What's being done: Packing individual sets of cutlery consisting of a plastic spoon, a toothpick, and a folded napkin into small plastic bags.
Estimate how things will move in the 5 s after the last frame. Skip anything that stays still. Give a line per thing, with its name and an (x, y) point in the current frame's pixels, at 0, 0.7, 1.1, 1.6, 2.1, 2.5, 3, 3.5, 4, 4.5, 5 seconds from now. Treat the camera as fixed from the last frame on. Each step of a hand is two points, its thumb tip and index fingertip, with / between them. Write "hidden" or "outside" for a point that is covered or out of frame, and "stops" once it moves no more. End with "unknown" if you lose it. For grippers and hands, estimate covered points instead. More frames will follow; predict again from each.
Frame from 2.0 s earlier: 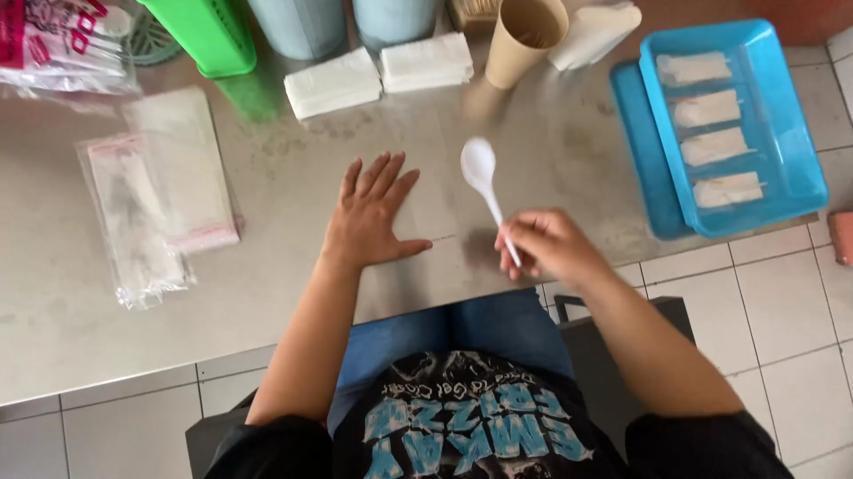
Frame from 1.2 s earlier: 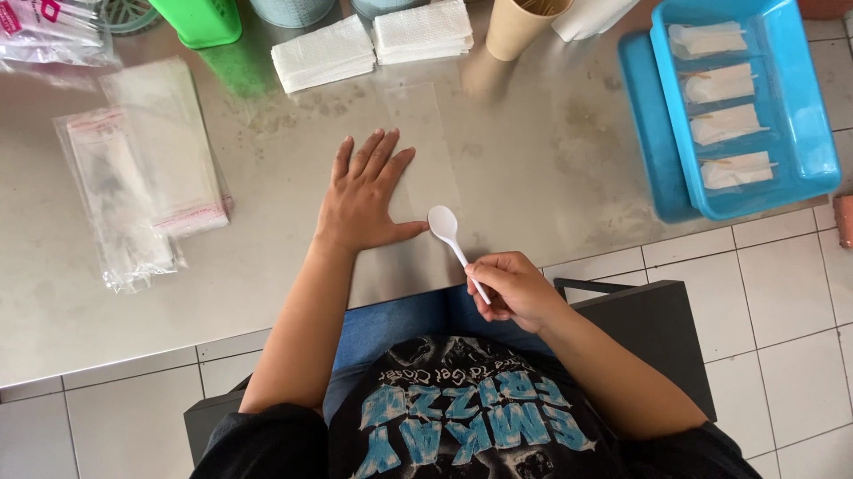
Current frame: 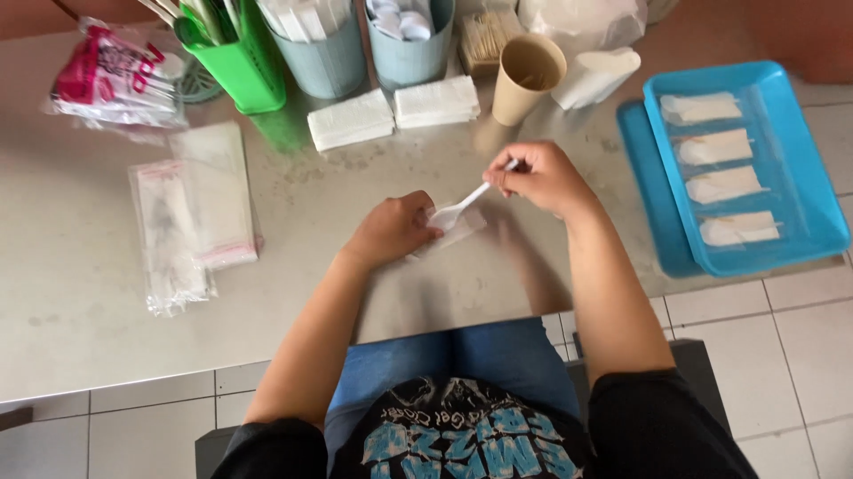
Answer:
white plastic spoon: (471, 197) (419, 193) (414, 209) (424, 196) (425, 208) (416, 222) (422, 241) stops
clear plastic bag: (445, 233) (419, 227) (418, 225) (427, 186) (429, 195) (417, 215) (426, 230) stops
left hand: (438, 236)/(429, 213) (413, 168)/(431, 196) (391, 180)/(407, 202) (422, 187)/(445, 186) (417, 189)/(441, 188) (426, 227)/(399, 182) (431, 259)/(429, 229) (430, 259)/(431, 231) (354, 204)/(347, 186) (360, 205)/(352, 188) (349, 179)/(341, 172)
right hand: (486, 177)/(487, 176) (416, 142)/(422, 121) (403, 176)/(402, 141) (421, 134)/(427, 121) (420, 150)/(430, 145) (415, 170)/(423, 166) (410, 186)/(419, 178) (468, 137)/(475, 130) (509, 130)/(547, 93) (496, 114)/(542, 83) (506, 154)/(531, 146)

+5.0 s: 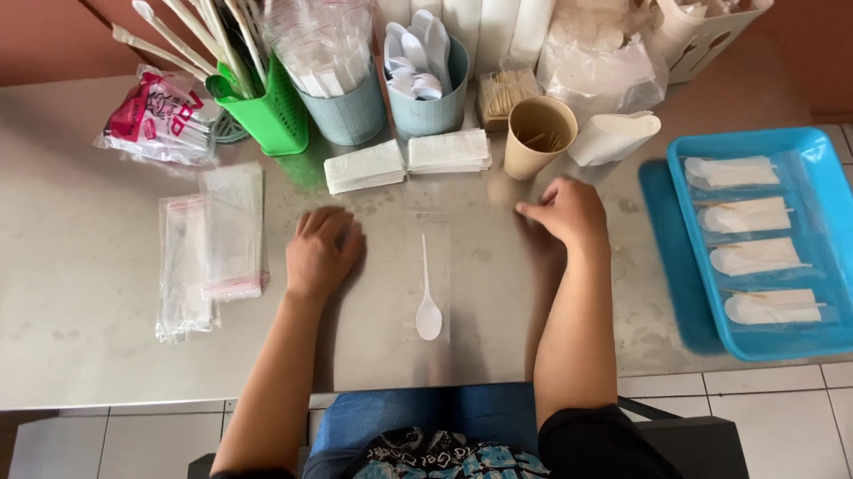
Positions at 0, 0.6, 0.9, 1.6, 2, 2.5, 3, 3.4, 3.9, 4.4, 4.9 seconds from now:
white plastic spoon: (426, 290) (426, 290) (426, 290) (426, 290) (426, 290) (428, 285) (402, 233) (391, 204) (394, 211) (391, 211) (387, 209)
clear plastic bag: (428, 277) (428, 277) (428, 277) (428, 277) (428, 277) (430, 276) (412, 232) (404, 206) stops
folded white napkin: (364, 165) (377, 165) (376, 164) (437, 210) (438, 206) (480, 186) (494, 189) (499, 187) (486, 196) (454, 202) (415, 207)
left hand: (357, 227)/(350, 220) (367, 174)/(364, 171) (364, 165)/(361, 162) (428, 196)/(437, 193) (424, 214)/(426, 203) (441, 329)/(397, 307) (369, 236)/(366, 234) (346, 206)/(357, 204) stops
right hand: (516, 212)/(544, 205) (458, 223)/(479, 220) (459, 224)/(478, 221) (439, 214)/(445, 178) (445, 208)/(446, 180) (491, 183)/(491, 176) (505, 185)/(508, 179) (514, 187)/(517, 181) (507, 194)/(509, 191) (494, 196)/(495, 194) (457, 197)/(467, 188)

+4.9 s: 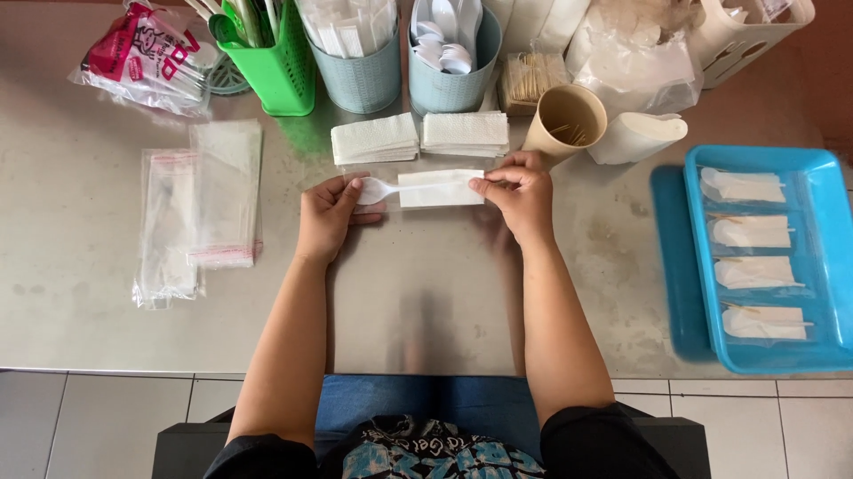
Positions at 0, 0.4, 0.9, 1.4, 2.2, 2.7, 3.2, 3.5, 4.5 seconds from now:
white plastic spoon: (404, 188) (403, 193) (406, 194) (417, 232) (452, 283) (473, 298) stops
clear plastic bag: (416, 190) (412, 194) (413, 196) (425, 227) (452, 271) (477, 307) stops
folded white napkin: (441, 189) (408, 194) (405, 196) (423, 234) (466, 281) (494, 296) stops
brown paper cup of toothpicks: (565, 125) (565, 125) (565, 125) (565, 125) (565, 125) (568, 128) (547, 163) (541, 161) (551, 165)
left hand: (354, 179)/(366, 175) (354, 181)/(366, 175) (352, 182)/(365, 178) (375, 252)/(363, 225) (446, 336)/(446, 281) (385, 257)/(370, 232) (538, 224)/(537, 218) (528, 171)/(538, 188) (535, 160)/(544, 172)
right hand: (473, 182)/(485, 174) (448, 195)/(458, 183) (445, 201)/(452, 187) (468, 190)/(481, 157) (461, 177)/(471, 166) (529, 157)/(593, 128) (530, 156)/(581, 131) (534, 163)/(567, 135) (546, 167)/(569, 138)

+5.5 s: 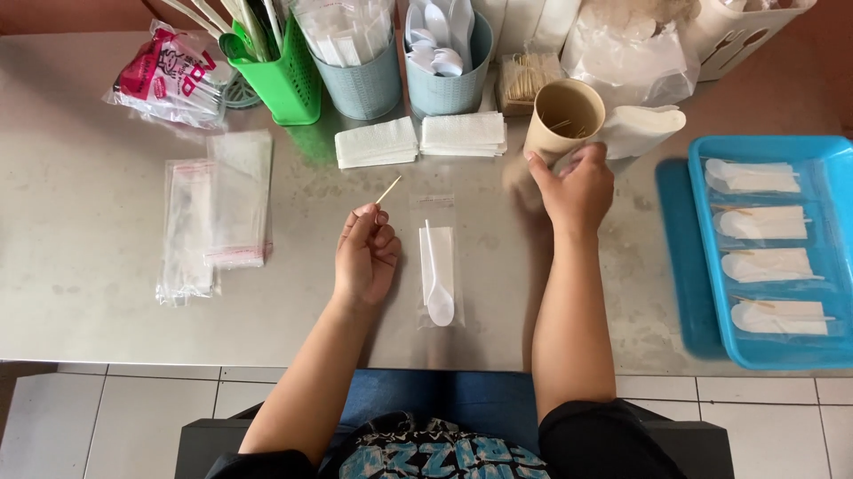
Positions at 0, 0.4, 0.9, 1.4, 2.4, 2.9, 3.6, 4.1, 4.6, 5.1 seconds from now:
white plastic spoon: (435, 275) (435, 275) (437, 273) (415, 231) (405, 220) (411, 216) (407, 190) (421, 188) (443, 188) (471, 208)
clear plastic bag: (439, 263) (439, 263) (438, 262) (417, 224) (411, 214) (417, 208) (416, 178) (427, 175) (445, 180) (457, 194)
folded white napkin: (439, 269) (439, 269) (441, 268) (413, 228) (402, 218) (408, 214) (405, 186) (419, 184) (444, 182) (471, 197)
wooden toothpick: (385, 193) (429, 201) (484, 170) (489, 168) (442, 208) (435, 208) hidden hidden hidden hidden
left hand: (368, 209)/(373, 210) (405, 216)/(407, 214) (450, 310)/(409, 266) (389, 253)/(378, 243) (371, 236)/(365, 227) (377, 234)/(373, 223) (388, 207)/(380, 199) (412, 208)/(404, 202) (427, 215)/(420, 205) (440, 225)/(435, 217)
right hand: (530, 160)/(573, 161) (441, 217)/(445, 163) (487, 168)/(489, 164) (498, 164)/(495, 161) (462, 200)/(454, 203) (456, 201)/(448, 205) (460, 191)/(473, 143) (442, 189)/(446, 184) (446, 191)/(458, 183) (465, 217)/(479, 219)

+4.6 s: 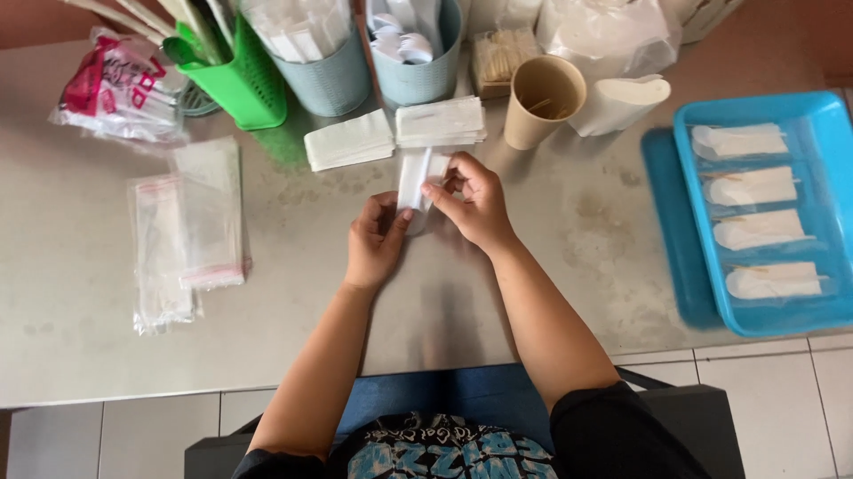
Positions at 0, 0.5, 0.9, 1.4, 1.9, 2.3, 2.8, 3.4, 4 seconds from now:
white plastic spoon: (421, 186) (435, 201) (716, 199) (776, 238) (755, 231) (755, 234) stops
clear plastic bag: (424, 176) (433, 189) (764, 188) (809, 241) (783, 235) (772, 236) (759, 237) stops
folded white napkin: (421, 181) (433, 189) (756, 189) (801, 241) (772, 236) (767, 236) stops
left hand: (409, 214)/(400, 204) (423, 222)/(417, 214) (429, 224)/(430, 222) (424, 227)/(430, 224) (424, 228)/(429, 225) (420, 227)/(423, 224) (413, 222)/(418, 216) (306, 252)/(303, 242) (205, 261)/(178, 268)
right hand: (425, 188)/(437, 178) (448, 214)/(463, 214) (729, 205)/(745, 203) (790, 237)/(816, 253) (756, 238)/(845, 255) (779, 197)/(816, 199) (473, 188)/(479, 178) (475, 185)/(477, 181) (476, 189)/(475, 187)

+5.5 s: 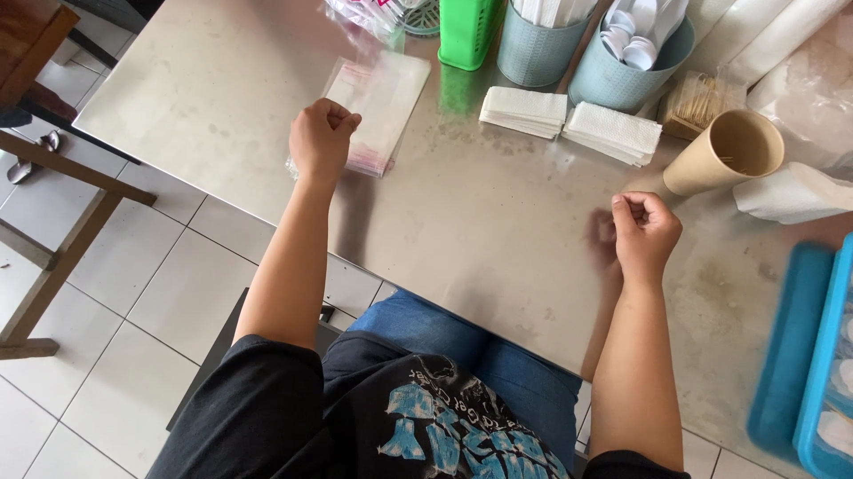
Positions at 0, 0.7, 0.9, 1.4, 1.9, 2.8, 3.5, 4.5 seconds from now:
clear plastic bag: (340, 114) (431, 158) (503, 200) (552, 212) (542, 221) (542, 211) (542, 213) (549, 217)
white plastic spoon: hidden hidden hidden hidden hidden hidden (701, 4) (525, 326)
left hand: (355, 118)/(348, 124) (445, 184)/(448, 186) (494, 246)/(498, 243) (546, 262)/(533, 248) (509, 273)/(534, 217) (509, 271)/(533, 208) (507, 273)/(533, 211) (508, 275)/(535, 215)
right hand: (618, 199)/(618, 198) (619, 197)/(622, 196) (612, 199)/(614, 198) (549, 222)/(554, 211) (549, 226)/(552, 212) (668, 49)/(674, 41) (681, 16)/(697, 15) (529, 333)/(511, 351)

